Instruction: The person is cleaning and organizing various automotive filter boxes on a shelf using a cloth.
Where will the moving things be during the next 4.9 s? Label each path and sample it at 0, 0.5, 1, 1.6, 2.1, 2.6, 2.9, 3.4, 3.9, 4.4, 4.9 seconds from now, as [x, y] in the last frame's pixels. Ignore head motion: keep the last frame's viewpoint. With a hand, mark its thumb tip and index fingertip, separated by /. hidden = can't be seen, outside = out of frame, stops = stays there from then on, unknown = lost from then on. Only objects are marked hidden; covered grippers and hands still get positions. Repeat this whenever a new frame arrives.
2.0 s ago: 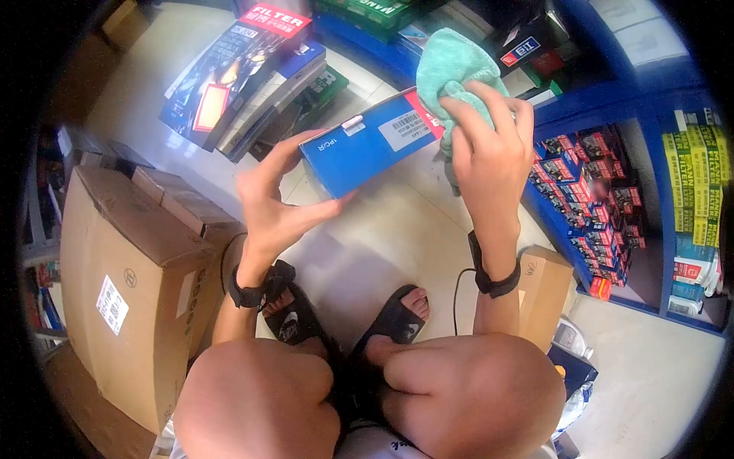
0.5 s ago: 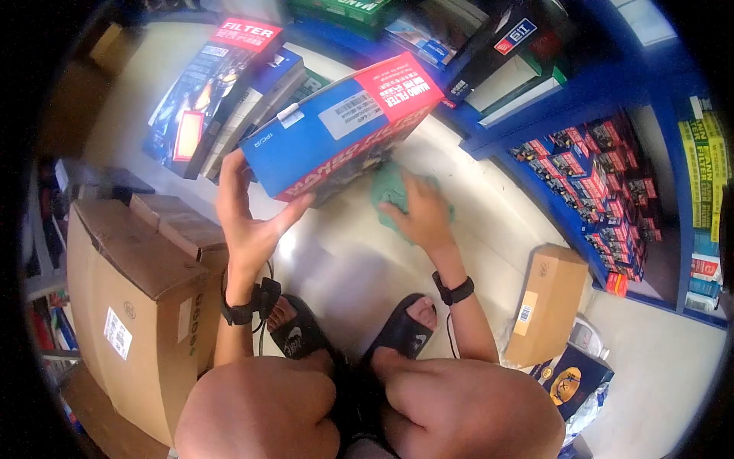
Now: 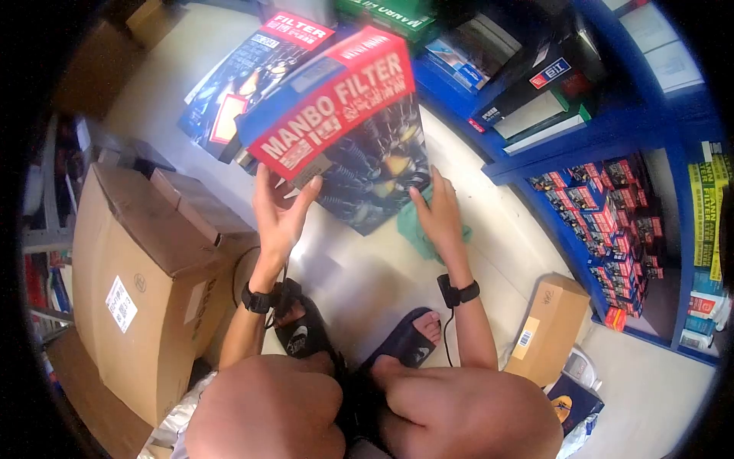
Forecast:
blue and red Manbo air filter box: [347, 135] [354, 153] [371, 180] [345, 169] [319, 154] [319, 156] [314, 148] stops
left hand: [318, 176]/[290, 149] [310, 198]/[299, 175] [269, 202]/[273, 187] [282, 225]/[260, 202] [279, 216]/[257, 195] [286, 221]/[253, 200] [284, 235]/[254, 224] [370, 193]/[368, 183] [424, 84]/[437, 67] [433, 68]/[426, 56] [430, 67]/[424, 43]
right hand: [413, 186]/[435, 164] [457, 185]/[463, 171] [477, 156]/[471, 155] [429, 138]/[434, 96] [385, 102]/[400, 64] [391, 109]/[407, 78] [395, 124]/[410, 92] [422, 142]/[437, 112] [452, 80]/[471, 82] [458, 67]/[479, 84] [449, 71]/[480, 85]

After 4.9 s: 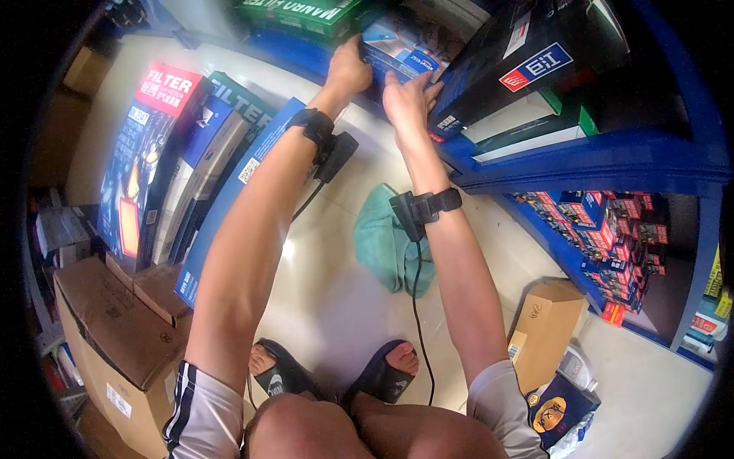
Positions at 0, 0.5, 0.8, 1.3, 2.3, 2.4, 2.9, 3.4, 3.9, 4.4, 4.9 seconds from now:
mint green cloth: [390, 241] [390, 241] [390, 241] [390, 241] [390, 241] [390, 241] [390, 241] [383, 262] [446, 268] [315, 267] [373, 211]
slim white and blue Xinyi filter box: [407, 46] [407, 48] [400, 57] [392, 75] [362, 126] [359, 143] [363, 182] [345, 193] [353, 211] [359, 221] [335, 276]
left hand: [367, 62]/[356, 32] [367, 61]/[352, 44] [353, 66]/[333, 54] [342, 90]/[322, 80] [313, 184]/[283, 160] [303, 206]/[276, 180] [309, 265]/[305, 226] [297, 268]/[293, 229] [308, 291]/[303, 234] [299, 290]/[293, 248] [305, 318]/[313, 264]
right hand: [388, 67]/[436, 75] [387, 72]/[429, 76] [372, 89]/[410, 80] [366, 123]/[421, 111] [406, 192]/[394, 180] [406, 214]/[396, 197] [416, 263]/[413, 238] [383, 272]/[391, 230] [453, 287]/[476, 251] [342, 301]/[311, 286] [382, 245]/[370, 215]

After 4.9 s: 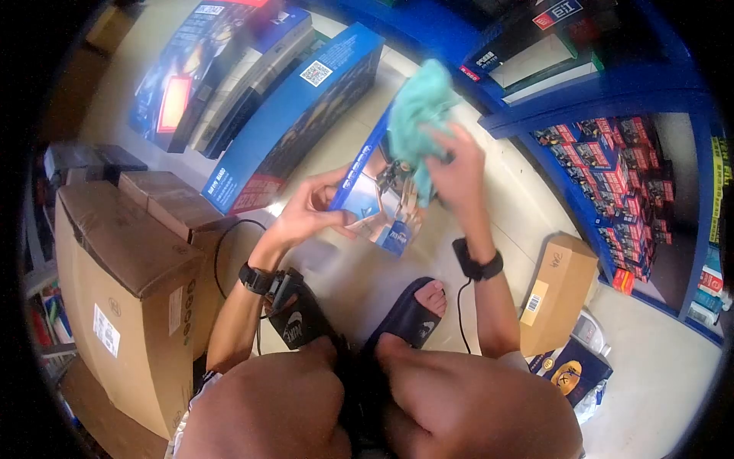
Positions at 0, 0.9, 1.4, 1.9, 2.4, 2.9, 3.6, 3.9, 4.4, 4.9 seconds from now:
mint green cloth: [421, 124] [384, 125] [449, 124] [400, 136] [446, 117] [399, 187] [461, 150] [447, 150] [340, 152] [419, 102]
slim white and blue Xinyi filter box: [384, 178] [387, 183] [387, 166] [382, 151] [381, 164] [397, 125] [384, 161] [369, 131] [386, 134] [373, 157]
left hand: [350, 220]/[361, 169] [349, 220]/[361, 167] [339, 219]/[345, 166] [342, 201]/[340, 153] [336, 220]/[340, 168] [351, 190]/[352, 144] [335, 211]/[342, 161] [331, 189]/[329, 154] [339, 200]/[335, 180] [342, 205]/[343, 170]
right hand: [430, 154]/[422, 122] [404, 155]/[396, 125] [454, 132]/[455, 103] [397, 188]/[393, 167] [440, 139]/[438, 117] [401, 243]/[388, 222] [459, 155]/[469, 136] [436, 177]/[442, 154] [347, 204]/[334, 180] [419, 123]/[417, 102]

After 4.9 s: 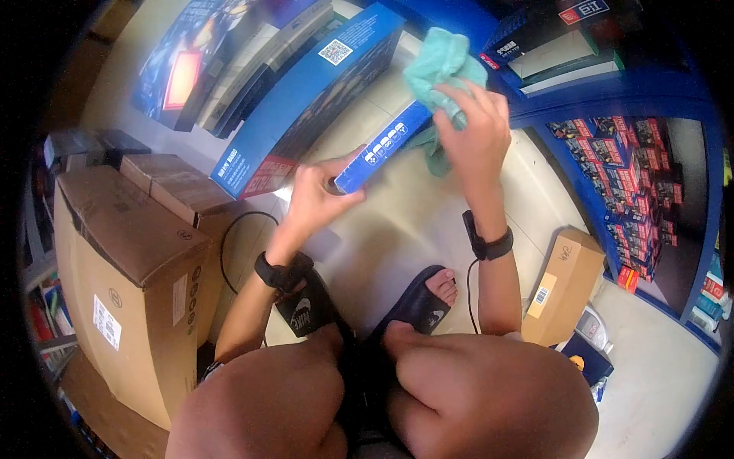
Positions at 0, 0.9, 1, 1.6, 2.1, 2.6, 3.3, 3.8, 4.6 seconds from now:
mint green cloth: [444, 86] [465, 69] [467, 68] [478, 80] [500, 118] [376, 153] [440, 119] [355, 158] [370, 128]
slim white and blue Xinyi filter box: [392, 140] [404, 126] [406, 128] [408, 146] [404, 143] [389, 125] [369, 142] [396, 146] [388, 162]
left hand: [359, 189]/[361, 153] [358, 186]/[362, 152] [361, 190]/[361, 150] [354, 173]/[372, 188] [352, 173]/[358, 170] [349, 178]/[336, 152] [349, 186]/[327, 161] [351, 200]/[335, 162] [358, 200]/[337, 163]
right hand: [442, 108]/[441, 86] [457, 92]/[458, 68] [461, 89]/[462, 67] [475, 105]/[477, 83] [501, 133]/[505, 112] [383, 210]/[371, 184] [434, 129]/[431, 107] [364, 200]/[346, 180] [377, 166]/[354, 138]

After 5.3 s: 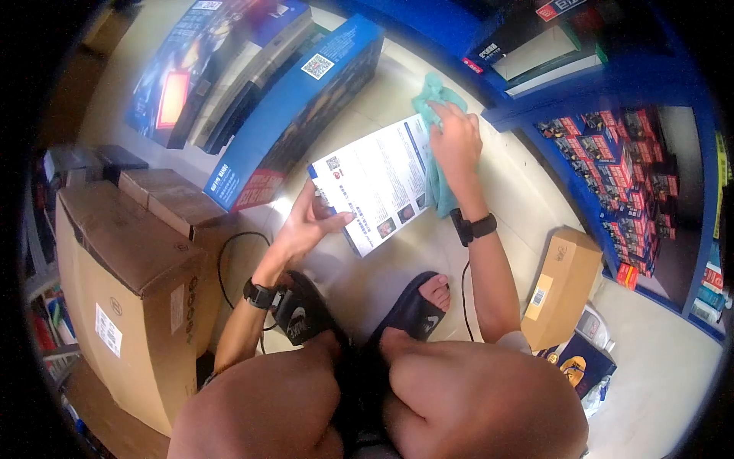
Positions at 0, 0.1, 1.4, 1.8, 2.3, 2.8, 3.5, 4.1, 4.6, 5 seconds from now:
mint green cloth: [437, 126] [442, 129] [360, 148] [467, 112] [348, 156] [452, 110] [477, 121] [491, 101] [361, 115] [369, 110]
slim white and blue Xinyi filter box: [378, 184] [378, 179] [394, 146] [388, 154] [393, 146] [380, 155] [363, 152] [393, 146] [402, 135] [403, 132]
left hand: [351, 213]/[335, 171] [346, 212]/[330, 164] [331, 194]/[327, 174] [336, 198]/[330, 176] [331, 201]/[327, 180] [334, 195]/[332, 182] [329, 181]/[284, 156] [386, 158]/[325, 91] [334, 165]/[319, 136] [339, 168]/[322, 136]
right hand: [436, 124]/[430, 100] [446, 121]/[442, 97] [381, 185]/[369, 164] [469, 131]/[467, 109] [352, 209]/[341, 190] [451, 139]/[447, 115] [479, 148]/[479, 120] [478, 155]/[468, 117] [368, 181]/[343, 153] [373, 175]/[362, 150]

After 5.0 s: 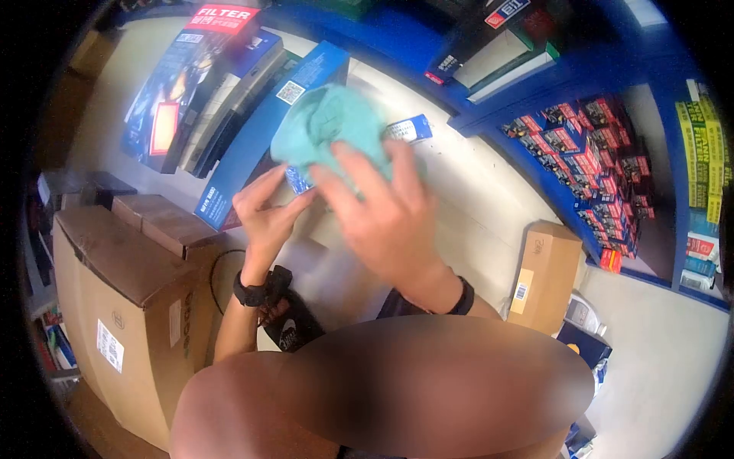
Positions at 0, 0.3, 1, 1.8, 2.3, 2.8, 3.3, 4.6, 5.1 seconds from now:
mint green cloth: [330, 132] [404, 100] [467, 133] [395, 202] stops
slim white and blue Xinyi filter box: [367, 147] [350, 148] [354, 147] [316, 159] [337, 161] [302, 157] [292, 138] [302, 145] [302, 145]
black filter box with red and blue logo: [491, 23] [491, 23] [491, 23] [491, 23] [491, 23] [491, 23] [491, 23] [509, 10] outside
left hand: [313, 184]/[296, 157] [315, 175]/[298, 147] [307, 174]/[287, 148] [280, 193]/[254, 181] [273, 216]/[241, 189] [271, 212]/[269, 182] [257, 202]/[263, 173] [470, 64]/[464, 15] [468, 51]/[451, 20]
right hand: [340, 186]/[328, 165] [402, 150]/[385, 120] [473, 158]/[482, 126] [387, 164]/[408, 125] [411, 127]/[403, 109] [349, 124]/[332, 105] [334, 107]/[338, 75] [474, 78]/[484, 45] [463, 81]/[473, 45]

